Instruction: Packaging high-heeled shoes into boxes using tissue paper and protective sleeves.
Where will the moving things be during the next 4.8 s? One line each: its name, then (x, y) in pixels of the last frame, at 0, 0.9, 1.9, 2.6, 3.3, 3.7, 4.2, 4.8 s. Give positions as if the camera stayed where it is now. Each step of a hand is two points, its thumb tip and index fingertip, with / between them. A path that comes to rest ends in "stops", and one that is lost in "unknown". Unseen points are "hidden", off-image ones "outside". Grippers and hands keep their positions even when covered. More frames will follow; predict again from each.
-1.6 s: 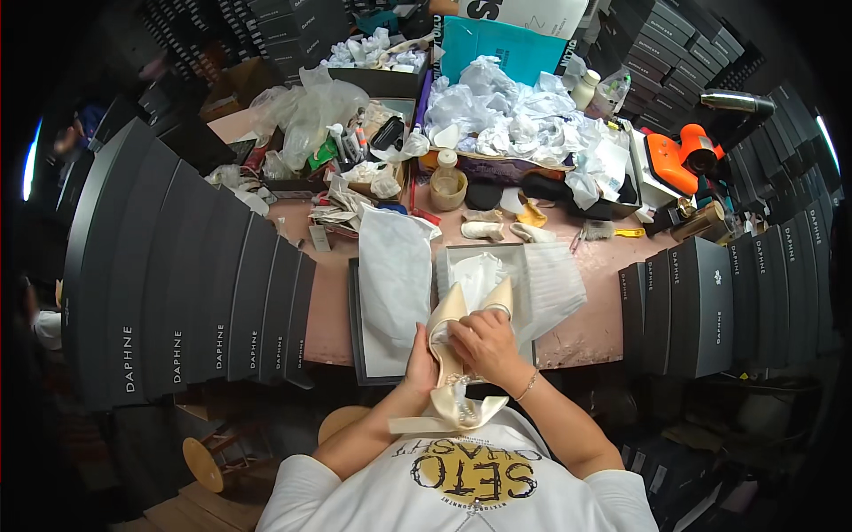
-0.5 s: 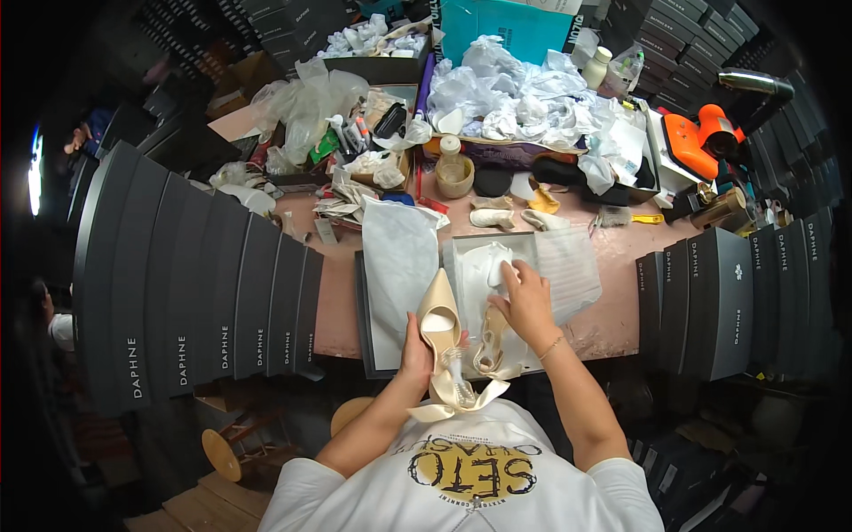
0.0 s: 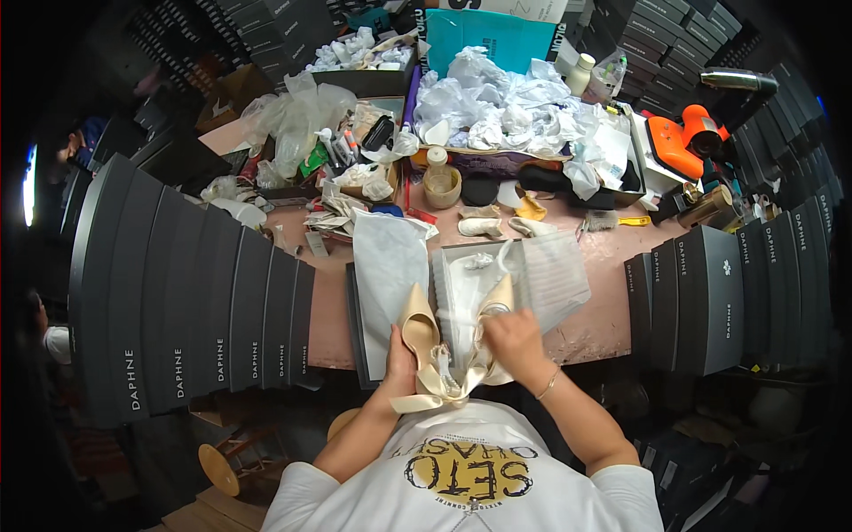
cream high-heeled shoe with ribbon: (426, 348) (428, 342) (440, 357) (440, 337) (437, 337) (444, 333) (475, 358) (438, 337)
crumpled white tissue wad: (477, 262) (477, 262) (477, 262) (477, 262) (477, 262) (477, 262) (476, 268) (490, 323)
left hand: (394, 323)/(432, 322) (407, 292)/(416, 294) (413, 304)/(439, 299) (409, 323)/(442, 323) (436, 336)/(440, 327) (431, 321)/(456, 326) (456, 328)/(478, 325) (414, 319)/(448, 322)
right hand: (482, 336)/(487, 325) (400, 340)/(413, 331) (480, 303)/(483, 295) (474, 295)/(479, 289) (484, 282)/(482, 264) (499, 312)/(488, 291) (453, 314)/(446, 296) (467, 317)/(471, 309)

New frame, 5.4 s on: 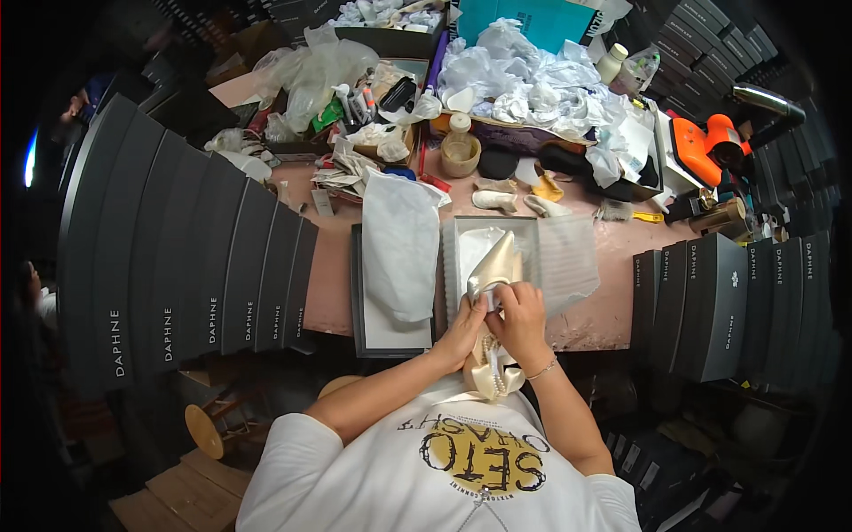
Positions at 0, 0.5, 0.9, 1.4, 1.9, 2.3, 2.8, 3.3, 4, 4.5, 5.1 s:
cream high-heeled shoe with ribbon: (490, 306) (485, 312) (495, 302) (475, 279) (526, 285) (558, 307) (611, 278) (529, 287) (528, 321) (570, 297) (577, 283)
cream high-heeled shoe with ribbon: (489, 316) (489, 316) (489, 316) (489, 316) (494, 312) (498, 310) (524, 244) (477, 275) (480, 309) (482, 300) (477, 291)
left hand: (477, 294)/(487, 291) (472, 288)/(496, 298) (488, 283)/(516, 297) (479, 261)/(504, 285) (508, 310)/(520, 297) (485, 322)/(497, 317) (508, 283)/(515, 276) (470, 314)/(478, 302) (471, 274)/(498, 286) (470, 279)/(494, 288) (456, 281)/(472, 253)
right hand: (494, 309)/(497, 294) (487, 315)/(501, 290) (499, 278)/(528, 222) (522, 328)/(536, 289) (526, 317)/(526, 288) (552, 328)/(557, 309) (590, 312)/(584, 300) (515, 321)/(509, 317) (564, 286)/(518, 285) (573, 285)/(566, 278) (508, 353)/(491, 307)

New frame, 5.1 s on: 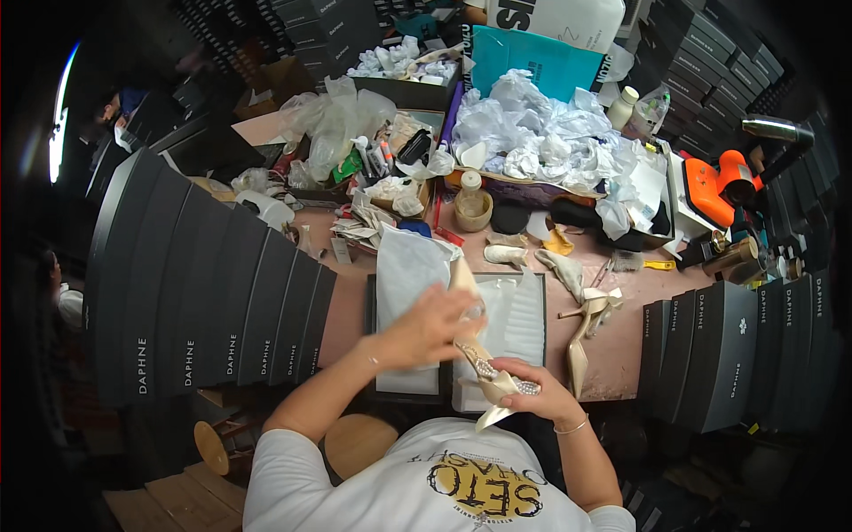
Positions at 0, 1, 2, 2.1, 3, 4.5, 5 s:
cream high-heeled shoe with ribbon: (477, 348) (470, 416) (440, 347) (451, 344) (402, 303) (526, 338) (545, 349)
white protective shoe sleeve: (410, 273) (424, 310) (425, 321) (433, 326) (401, 308) (518, 342) (541, 348)
left hand: (457, 338)/(473, 313) (403, 331)/(412, 302) (447, 395)/(452, 379) (450, 402)/(459, 387) (379, 345)/(394, 330) (492, 277)/(488, 272) (479, 297)/(493, 282)
right hand: (504, 407)/(491, 363) (543, 452)/(509, 427) (455, 367)/(446, 340) (476, 356)/(456, 333) (451, 404)/(450, 363) (513, 381)/(511, 366) (522, 376)/(520, 368)

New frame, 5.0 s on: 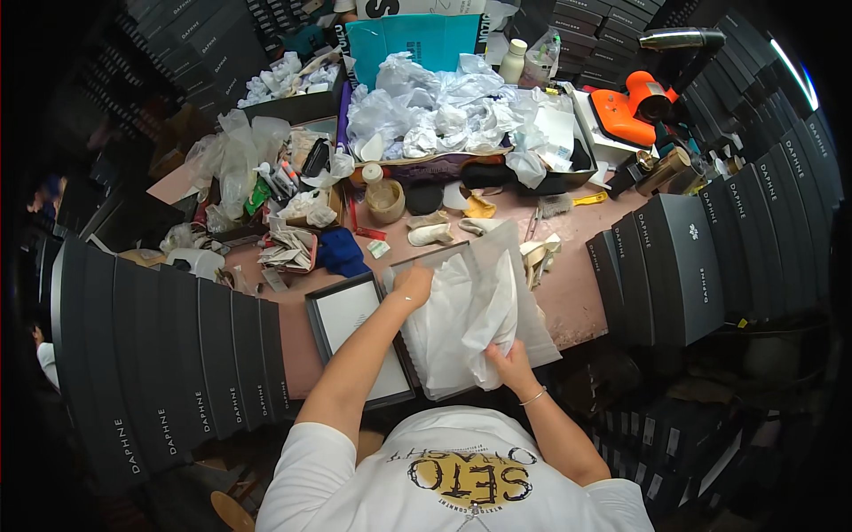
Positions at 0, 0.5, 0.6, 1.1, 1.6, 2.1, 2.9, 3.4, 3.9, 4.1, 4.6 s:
cream high-heeled shoe with ribbon: (539, 259) (539, 259) (539, 259) (537, 266) (556, 289) (585, 286) (442, 341) (464, 319) (555, 281) (555, 293) (555, 293)
cream high-heeled shoe with ribbon: (495, 313) (466, 309) (435, 333) (450, 339) (450, 339) (450, 339) (450, 339) (450, 339) (450, 339) (442, 334) hidden
white protective shoe sleeve: (493, 313) (457, 322) (438, 336) (454, 341) (454, 341) (454, 341) (454, 341) (454, 341) (454, 341) (446, 337) hidden
white protective shoe sleeve: (439, 313) (412, 252) (388, 193) (383, 267) (387, 265) (361, 268) (366, 286) (451, 314) (556, 281) (555, 293) (555, 293)
gray shoebox base with white interior: (443, 322) (443, 322) (443, 322) (443, 322) (443, 322) (443, 322) (443, 322) (443, 322) (443, 322) (449, 318) (458, 311)
white ribbed foam sheet: (528, 306) (528, 306) (528, 306) (528, 306) (528, 306) (528, 306) (528, 306) (528, 306) (528, 306) (528, 306) (455, 308)
left hand: (420, 282)/(430, 264) (368, 229)/(374, 216) (334, 233)/(344, 214) (364, 292)/(352, 269) (385, 298)/(384, 276) (353, 285)/(352, 275) (373, 322)/(371, 314) (497, 379)/(504, 365) (426, 388)/(431, 396) (432, 381)/(434, 386) (448, 384)/(445, 373)
right hand: (481, 346)/(478, 339) (454, 351)/(461, 337) (441, 357)/(450, 338) (524, 316)/(525, 304) (571, 297)/(566, 284) (585, 303)/(586, 296) (504, 322)/(464, 330) (491, 323)/(481, 315) (534, 311)/(537, 307) (452, 358)/(457, 337) (482, 342)/(478, 323)

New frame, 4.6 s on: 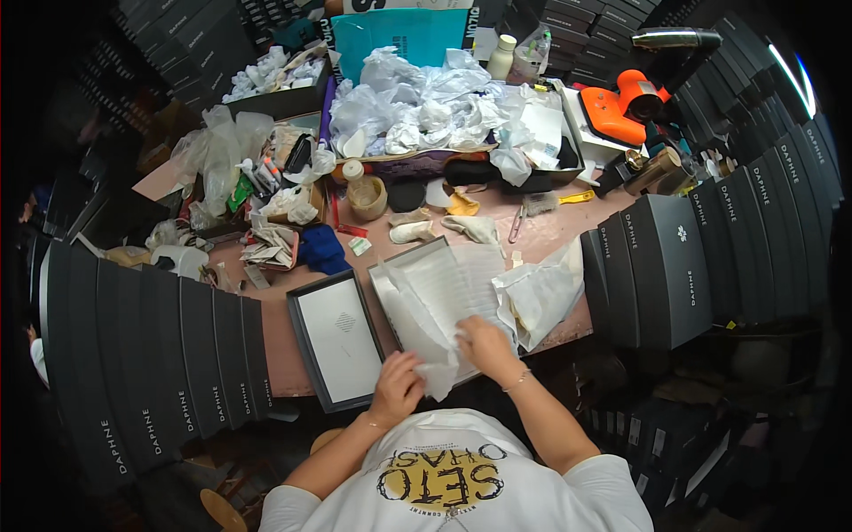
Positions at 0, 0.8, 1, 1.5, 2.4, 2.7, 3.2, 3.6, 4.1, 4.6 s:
cream high-heeled shoe with ribbon: (539, 293) (533, 290) (401, 324) (426, 299) hidden hidden hidden hidden hidden hidden
white protective shoe sleeve: (539, 293) (532, 297) (401, 324) (429, 299) hidden hidden hidden hidden hidden hidden
gray shoebox base with white interior: (433, 317) (433, 317) (433, 317) (433, 317) (433, 317) (426, 324) (454, 329) (698, 260) hidden hidden
gray DAPHNE shoebox lid: (338, 340) (338, 340) (338, 340) (338, 340) (468, 290) (429, 316) (453, 313) (701, 255) hidden hidden
white ribbed foam sheet: (437, 309) (504, 292) (504, 292) (504, 292) (504, 292) hidden hidden hidden hidden hidden
gray DAPHNE shoebox lid: (77, 366) (77, 366) (77, 366) (77, 366) (77, 366) (77, 366) (77, 366) (77, 366) (77, 366) (256, 306)
gray shoebox base with white interior: hidden hidden hidden hidden hidden hidden hidden hidden (111, 384) (267, 321)
left hand: (429, 384)/(426, 374) (473, 319)/(498, 325) (420, 360)/(430, 339) (449, 314)/(428, 294) (444, 368)/(452, 367) (412, 357)/(402, 345) (428, 348)/(429, 341) (567, 427)/(594, 346) unknown
right hand: (465, 342)/(461, 323) (535, 348)/(512, 334) (464, 409)/(442, 402) (455, 349)/(455, 323) (517, 295)/(494, 290) (462, 312)/(473, 310) (489, 348)/(498, 313) (746, 294)/(741, 269) (316, 341)/(270, 282) (390, 314)/(364, 283)

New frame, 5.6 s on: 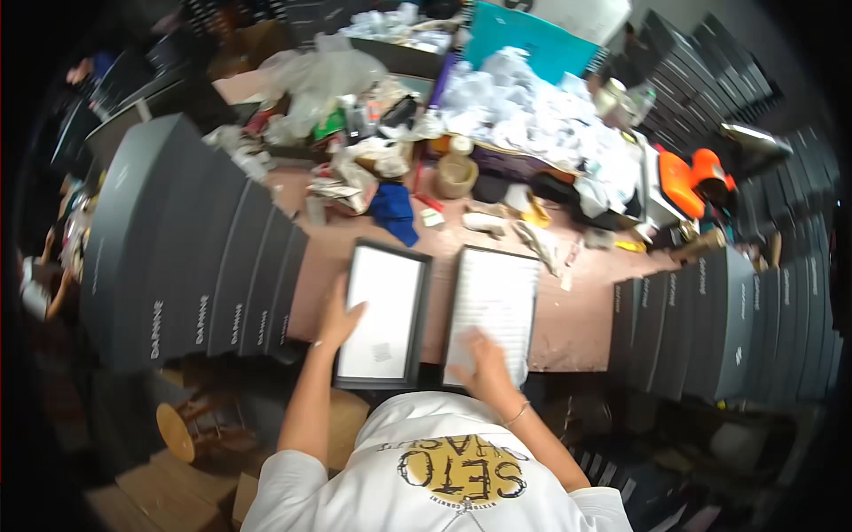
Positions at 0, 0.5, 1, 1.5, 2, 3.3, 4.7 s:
white ribbed foam sheet: (494, 313) (448, 297) (421, 308) (415, 287) stops
white protective shoe sleeve: hidden (503, 317) (485, 310) (451, 312) (452, 320) (405, 285) (373, 275)
cream high-heeled shoe with ribbon: hidden (501, 327) (482, 313) (455, 304) (456, 309) (513, 306) (457, 366)
left hand: (367, 306)/(347, 271) (522, 413)/(541, 393) (449, 323)/(441, 304) (433, 327)/(431, 319) (427, 314)/(436, 314) (400, 309)/(398, 296) (431, 338)/(462, 340)
right hand: (459, 370)/(467, 339) (428, 359)/(424, 343) (472, 354)/(480, 349) (461, 352)/(461, 348) (446, 360)/(441, 339) (561, 317)/(567, 311) (449, 356)/(456, 331)

